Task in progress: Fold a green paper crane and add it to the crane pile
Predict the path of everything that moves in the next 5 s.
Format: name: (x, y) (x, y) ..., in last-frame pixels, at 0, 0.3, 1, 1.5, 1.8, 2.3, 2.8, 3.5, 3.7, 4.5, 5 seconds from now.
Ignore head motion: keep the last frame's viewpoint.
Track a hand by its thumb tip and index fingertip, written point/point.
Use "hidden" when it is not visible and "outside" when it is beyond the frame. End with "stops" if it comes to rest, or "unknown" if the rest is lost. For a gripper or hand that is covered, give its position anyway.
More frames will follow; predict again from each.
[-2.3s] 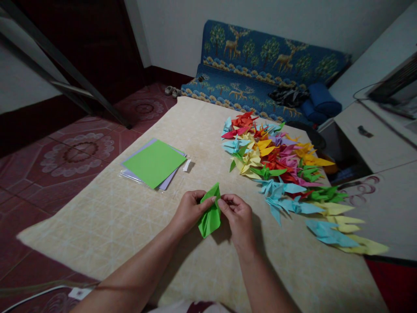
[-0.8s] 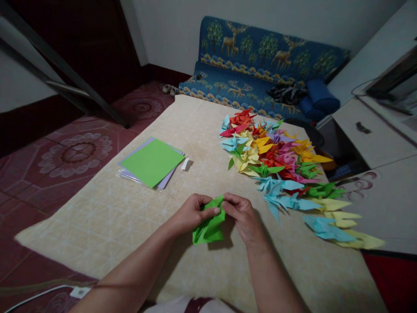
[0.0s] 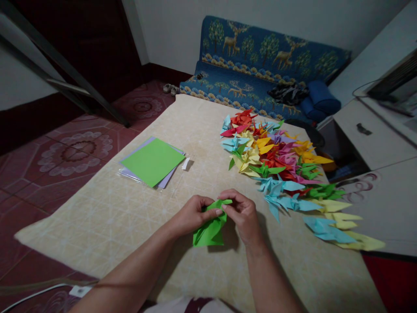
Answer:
partly folded green paper crane: (211, 224) (211, 224) (211, 224) (211, 224) (212, 224) (212, 224) (211, 223) (206, 199) stops
left hand: (224, 213)/(216, 221) (225, 212)/(215, 221) (221, 205)/(212, 220) (224, 208)/(218, 216) (223, 208)/(216, 217) (223, 207)/(212, 219) (222, 205)/(212, 218) (208, 186)/(206, 194) (206, 185)/(205, 190) stops
right hand: (224, 206)/(221, 200) (225, 206)/(221, 201) (223, 205)/(220, 201) (224, 203)/(220, 202) (227, 202)/(220, 200) (228, 199)/(221, 203) (222, 200)/(221, 204) (252, 191)/(233, 191) (262, 186)/(242, 179) (238, 202)/(248, 207) (241, 202)/(252, 210)

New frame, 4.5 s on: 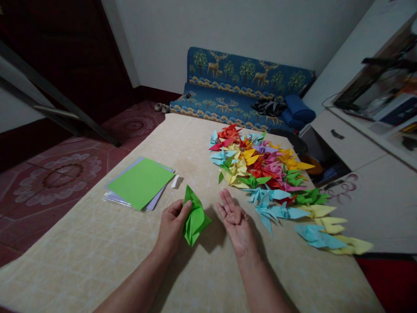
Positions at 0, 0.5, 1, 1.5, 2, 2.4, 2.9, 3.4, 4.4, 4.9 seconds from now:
partly folded green paper crane: (195, 217) (194, 217) (195, 217) (196, 218) (200, 222) (200, 225) (200, 228) (201, 228) (204, 232) (201, 227)
left hand: (195, 203)/(194, 208) (194, 203)/(194, 209) (195, 203)/(194, 210) (196, 203)/(195, 211) (200, 207)/(200, 215) (201, 211)/(201, 215) (201, 218)/(204, 221) (201, 216)/(202, 223) (206, 213)/(205, 227) (204, 212)/(204, 215)
right hand: (228, 216)/(238, 222) (231, 216)/(242, 224) (232, 216)/(243, 225) (231, 213)/(241, 224) (217, 212)/(215, 207) (208, 219)/(214, 213) (208, 222)/(206, 220) (209, 218)/(209, 217) (211, 215)/(212, 218) (209, 218)/(214, 215)

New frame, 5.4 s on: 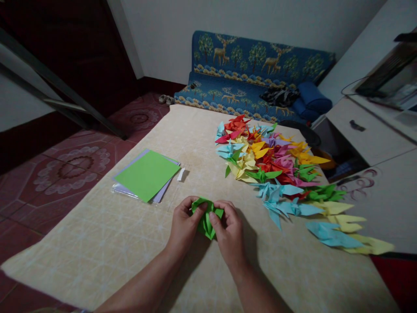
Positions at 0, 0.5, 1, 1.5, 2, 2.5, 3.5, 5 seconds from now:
partly folded green paper crane: (207, 218) (207, 220) (210, 225) (209, 231) (207, 246) (205, 247) (208, 221) (212, 216)
left hand: (208, 204)/(206, 205) (213, 208)/(210, 204) (216, 214)/(217, 206) (215, 213)/(215, 219) (220, 230)/(206, 237) (218, 233)/(204, 238) (213, 204)/(214, 210) (211, 200)/(216, 199)
right hand: (214, 214)/(213, 206) (208, 220)/(211, 207) (219, 215)/(216, 215) (220, 215)/(219, 221) (210, 223)/(212, 220) (208, 224)/(211, 222) (213, 216)/(218, 213) (221, 208)/(222, 217)

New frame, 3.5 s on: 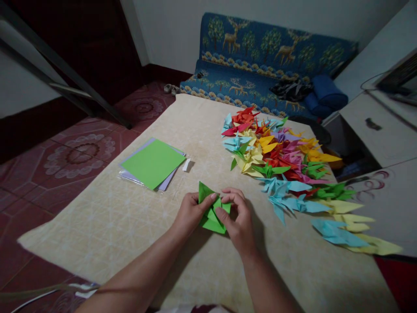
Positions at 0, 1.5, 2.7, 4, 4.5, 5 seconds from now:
partly folded green paper crane: (213, 211) (217, 206) (220, 201) (218, 204) (216, 216) (215, 217)
left hand: (219, 196)/(219, 201) (217, 191)/(221, 191) (213, 192)/(210, 182) (217, 206)/(221, 201) (218, 202)/(217, 205) (223, 205)/(218, 205)
right hand: (219, 207)/(223, 204) (226, 200)/(227, 208) (232, 199)/(229, 203) (230, 203)/(231, 200) (223, 203)/(223, 207) (218, 207)/(225, 211)

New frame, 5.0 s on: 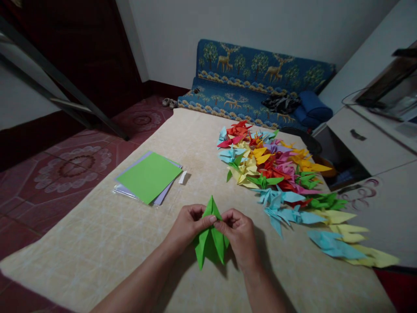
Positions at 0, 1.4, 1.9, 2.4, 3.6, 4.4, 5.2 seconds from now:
partly folded green paper crane: (211, 232) (208, 219) (211, 220) stops
left hand: (218, 219)/(214, 218) (197, 221)/(201, 213) (201, 227)/(211, 217) unknown
right hand: (214, 221)/(221, 224) (220, 216)/(224, 203) (224, 219)/(218, 210) (165, 272)/(191, 208) (181, 246)/(194, 200) (227, 210)/(226, 202) (224, 208)/(220, 207)

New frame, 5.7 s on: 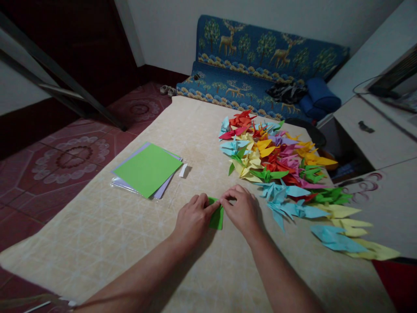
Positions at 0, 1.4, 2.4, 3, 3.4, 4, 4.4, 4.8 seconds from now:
partly folded green paper crane: (214, 214) (209, 211) (218, 214) (212, 219) (214, 225) (210, 221) (210, 218) (208, 219)
left hand: (212, 210)/(220, 203) (192, 224)/(202, 211) (213, 218)/(207, 200) (205, 206)/(206, 202) (219, 207)/(222, 198) (211, 215)/(212, 202) (209, 234)/(209, 225) (207, 243)/(207, 235)
right hand: (224, 198)/(224, 201) (233, 219)/(227, 200) (223, 210)/(226, 198) (219, 244)/(217, 218) (219, 218)/(222, 195) (237, 226)/(241, 211) (224, 231)/(216, 218) (222, 228)/(218, 219)

